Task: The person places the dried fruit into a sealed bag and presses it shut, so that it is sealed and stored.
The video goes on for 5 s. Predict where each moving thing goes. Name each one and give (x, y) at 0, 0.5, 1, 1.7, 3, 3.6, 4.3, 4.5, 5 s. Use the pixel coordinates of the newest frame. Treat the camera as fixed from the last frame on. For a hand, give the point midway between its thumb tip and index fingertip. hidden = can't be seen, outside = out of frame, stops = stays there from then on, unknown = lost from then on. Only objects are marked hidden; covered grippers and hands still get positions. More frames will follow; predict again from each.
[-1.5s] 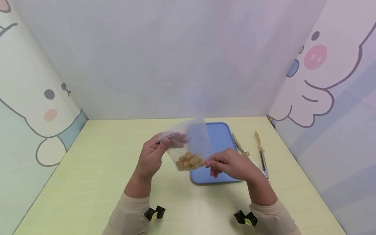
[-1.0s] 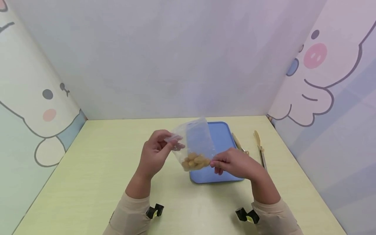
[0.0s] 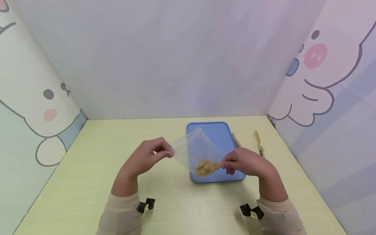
clear zip bag of dried fruit: (197, 153) (197, 146) (191, 163) (198, 182) (198, 178) stops
left hand: (171, 157) (168, 145) (182, 160) (184, 166) (181, 165) (181, 166) (184, 166) (186, 167) (187, 168)
right hand: (223, 170) (221, 170) (213, 160) (219, 174) (217, 165) (214, 165) (212, 166) stops

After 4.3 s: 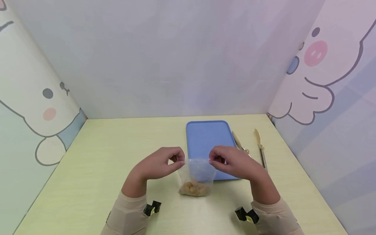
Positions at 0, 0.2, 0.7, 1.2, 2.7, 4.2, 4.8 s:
left hand: (183, 165) (186, 167) (186, 167) (188, 167) (194, 166) (194, 168) (191, 168)
right hand: (211, 165) (210, 166) (210, 166) (208, 166) (202, 166) (202, 168) (204, 169)

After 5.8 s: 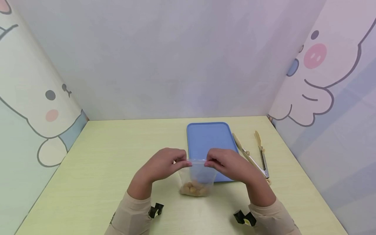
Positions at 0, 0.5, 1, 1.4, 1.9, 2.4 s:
right hand: (208, 168) (210, 167) (211, 165) (213, 165) (216, 165) (219, 165)

